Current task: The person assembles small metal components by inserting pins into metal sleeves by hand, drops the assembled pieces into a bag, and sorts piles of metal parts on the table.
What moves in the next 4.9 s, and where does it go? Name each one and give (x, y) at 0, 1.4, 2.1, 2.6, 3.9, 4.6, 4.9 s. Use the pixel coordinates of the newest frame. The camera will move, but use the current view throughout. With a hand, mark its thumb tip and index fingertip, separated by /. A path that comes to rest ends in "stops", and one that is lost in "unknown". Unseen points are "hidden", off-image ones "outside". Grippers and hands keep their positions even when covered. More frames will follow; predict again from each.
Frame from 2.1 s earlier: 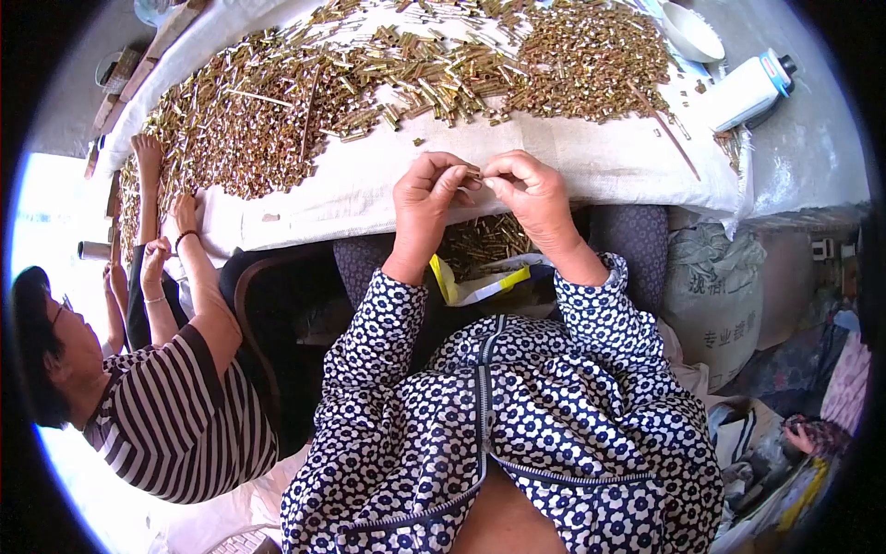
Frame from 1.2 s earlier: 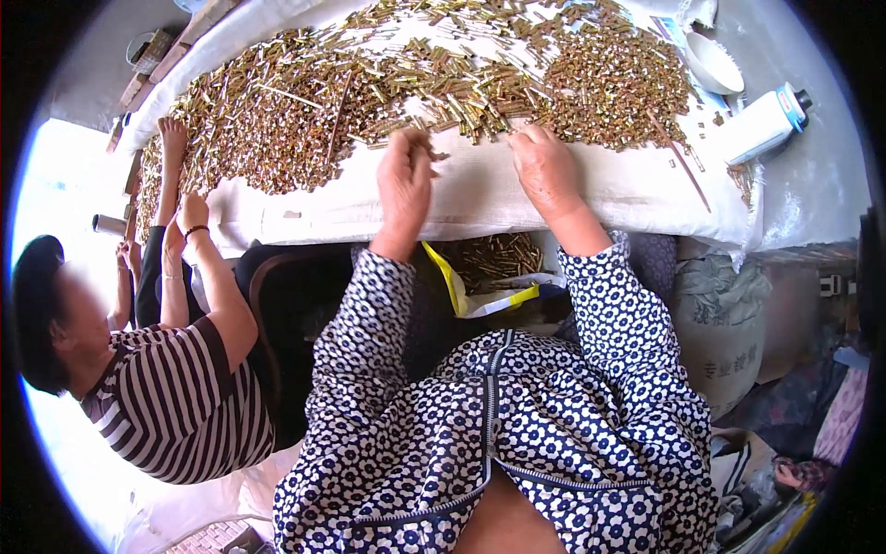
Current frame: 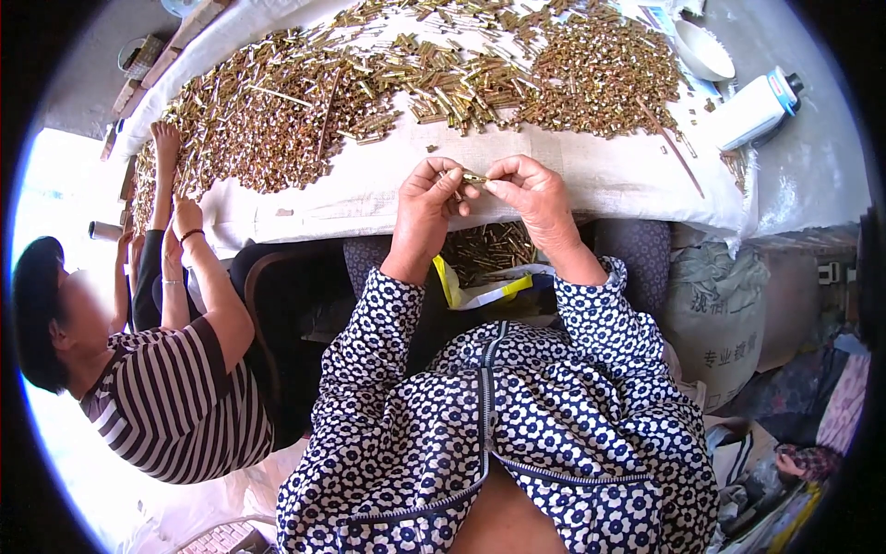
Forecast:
left hand: (455, 168)/(458, 166) (494, 195)/(490, 179) (451, 125)/(449, 117) (458, 163)/(464, 161) (503, 191)/(503, 184) (478, 166)/(476, 161) (469, 170)/(465, 168)
right hand: (490, 186)/(489, 176) (525, 142)/(521, 130) (519, 153)/(515, 147) (493, 183)/(490, 172) (526, 160)/(521, 152) (524, 137)/(521, 130) (520, 142)/(513, 134)

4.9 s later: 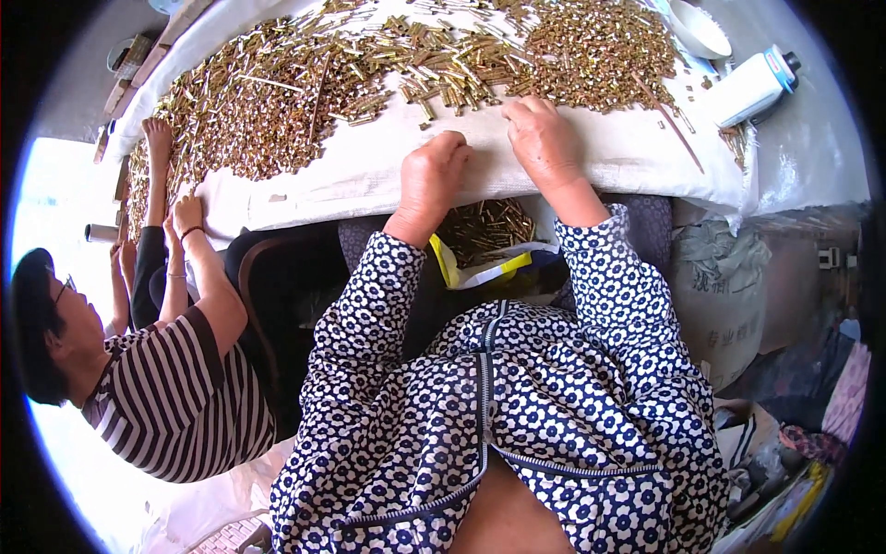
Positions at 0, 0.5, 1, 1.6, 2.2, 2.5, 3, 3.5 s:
brass metal sleeve: hidden (446, 149) (454, 150) (465, 152) (476, 160) (478, 159) hidden hidden
left hand: (463, 149)/(460, 148) (431, 137)/(438, 137) (420, 106)/(428, 98) (457, 143)/(461, 140) (463, 148)/(466, 148) (466, 149)/(468, 149) (501, 168)/(505, 161) (506, 191)/(504, 178)
right hand: (515, 121)/(508, 113) (523, 132)/(516, 123) (515, 134)/(506, 127) (496, 160)/(491, 155) (497, 166)/(492, 159) (497, 164)/(492, 157) (525, 169)/(520, 161) (569, 115)/(566, 101)

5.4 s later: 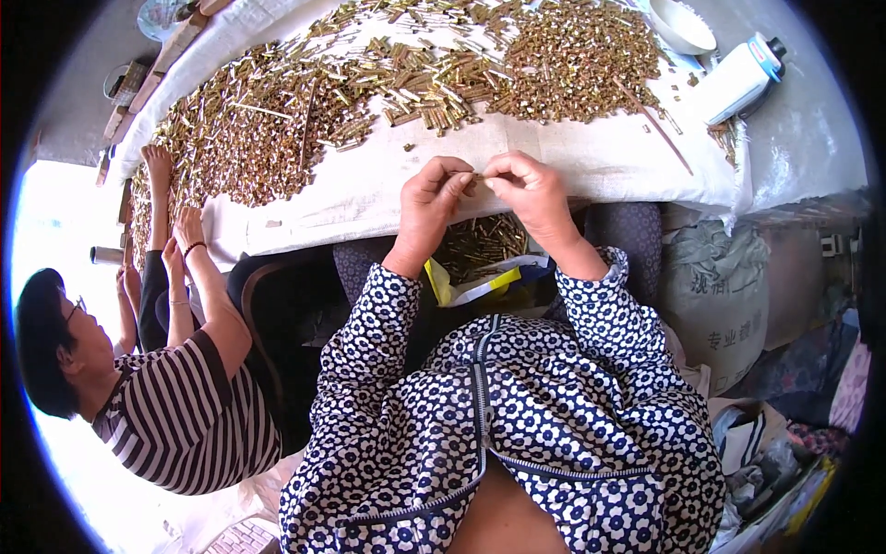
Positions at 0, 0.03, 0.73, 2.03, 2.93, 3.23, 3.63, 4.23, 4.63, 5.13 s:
brass metal sleeve: hidden hidden hidden hidden hidden (410, 124) (450, 167) (465, 178) (467, 176) (475, 182)
left hand: (468, 178)/(469, 172) (470, 178)/(470, 172) (488, 194)/(496, 183) (447, 187)/(445, 178) (402, 126)/(400, 118) (413, 129)/(411, 119) (442, 163)/(446, 158) (450, 168)/(454, 170) (450, 169)/(454, 171) (468, 176)/(467, 176)
right hand: (492, 183)/(489, 175) (492, 184)/(489, 177) (545, 123)/(543, 114) (544, 127)/(544, 121) (543, 132)/(543, 127) (518, 150)/(513, 143) (484, 178)/(482, 169) (486, 182)/(482, 176) (489, 181)/(488, 175) (493, 184)/(492, 178)

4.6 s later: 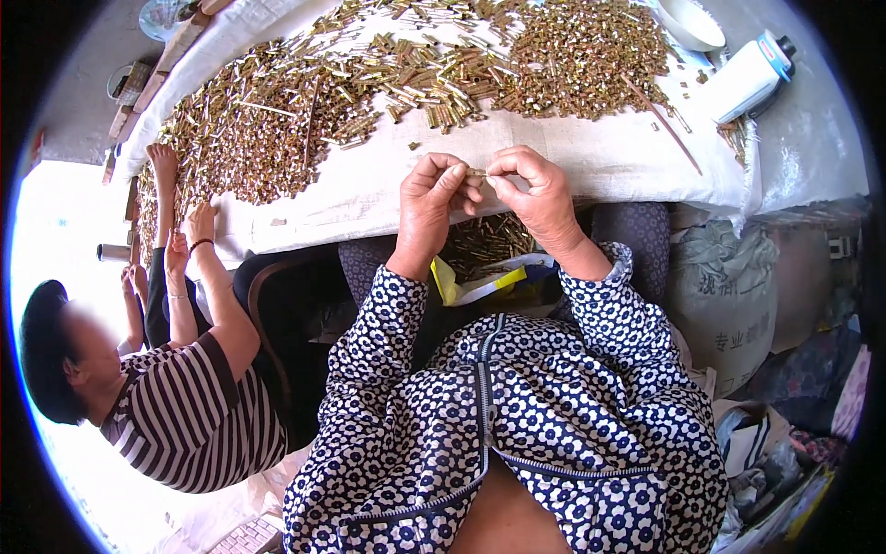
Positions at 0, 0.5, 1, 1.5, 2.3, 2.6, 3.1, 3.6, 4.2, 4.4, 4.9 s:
brass metal sleeve: hidden hidden hidden hidden (455, 153) (466, 165) (478, 171) (478, 173) (479, 174) (477, 174) hidden
left hand: (458, 165)/(462, 168) (476, 172)/(475, 173) (498, 188)/(502, 181) (429, 106)/(435, 97) (453, 152)/(458, 145) (453, 159)/(459, 158) (460, 165)/(467, 164) (459, 167)/(464, 168) (460, 169)/(465, 170) (460, 169)/(466, 170) (490, 176)/(486, 174)
right hand: (497, 177)/(496, 172) (501, 181)/(500, 174) (543, 124)/(539, 106) (558, 122)/(556, 117) (539, 146)/(533, 138) (503, 171)/(501, 160) (497, 176)/(495, 166) (498, 178)/(494, 168) (498, 180)/(493, 171) (499, 180)/(493, 173) (508, 182)/(503, 176)

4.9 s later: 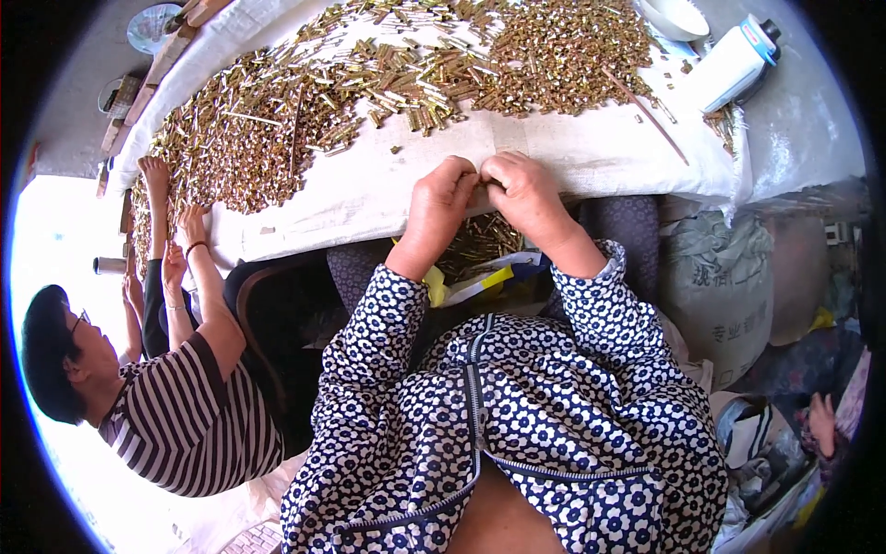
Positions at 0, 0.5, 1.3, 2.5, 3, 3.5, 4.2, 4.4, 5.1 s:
left hand: (473, 177)/(470, 175) (488, 165)/(486, 166) (455, 170)/(462, 179) (416, 161)/(417, 155) (467, 115)/(461, 113) (465, 130)/(467, 127) (433, 155)/(439, 153) (435, 164)/(441, 161) (441, 166)/(448, 163)
right hand: (493, 182)/(487, 177) (530, 147)/(528, 141) (526, 153)/(525, 148) (518, 126)/(511, 118) (537, 126)/(533, 114) (527, 126)/(521, 121) (480, 164)/(477, 157) (476, 174)/(472, 165) (477, 177)/(475, 169)

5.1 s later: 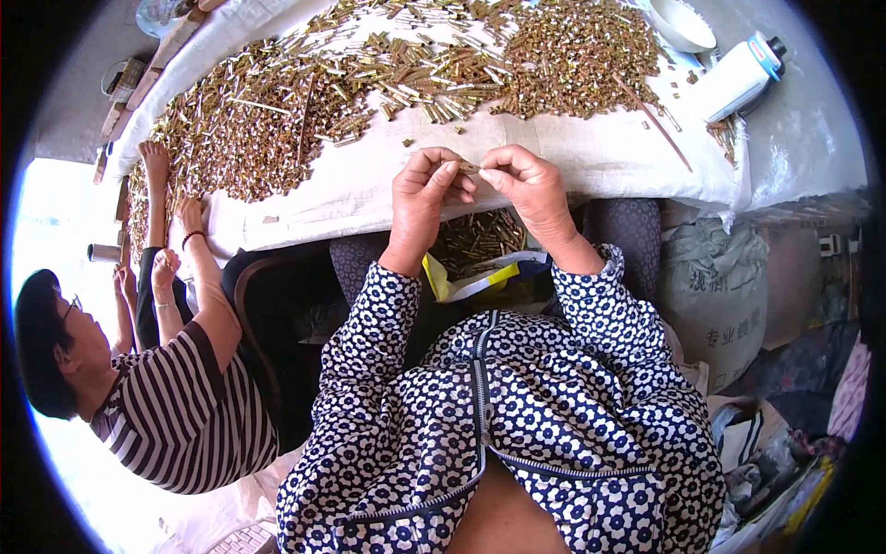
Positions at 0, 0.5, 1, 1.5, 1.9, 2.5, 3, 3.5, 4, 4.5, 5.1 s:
brass metal sleeve: hidden hidden hidden (426, 132) (438, 145) (458, 167) (461, 168) (463, 169) hidden hidden hidden
left hand: (451, 162)/(458, 159) (490, 181)/(491, 173) (416, 121)/(423, 112) (435, 138)/(435, 127) (437, 149)/(441, 142) (442, 160)/(446, 156) (442, 163)/(444, 159) (444, 162)/(447, 159) (481, 176)/(478, 172) (500, 227)/(503, 210) (433, 126)/(442, 116)
right hand: (486, 175)/(484, 167) (523, 138)/(521, 125) (525, 121)/(525, 117) (527, 128)/(525, 123) (511, 139)/(510, 135) (481, 174)/(478, 166) (483, 174)/(479, 168) (486, 177)/(481, 171) (501, 183)/(497, 175) (514, 154)/(510, 144) (474, 142)/(471, 139)

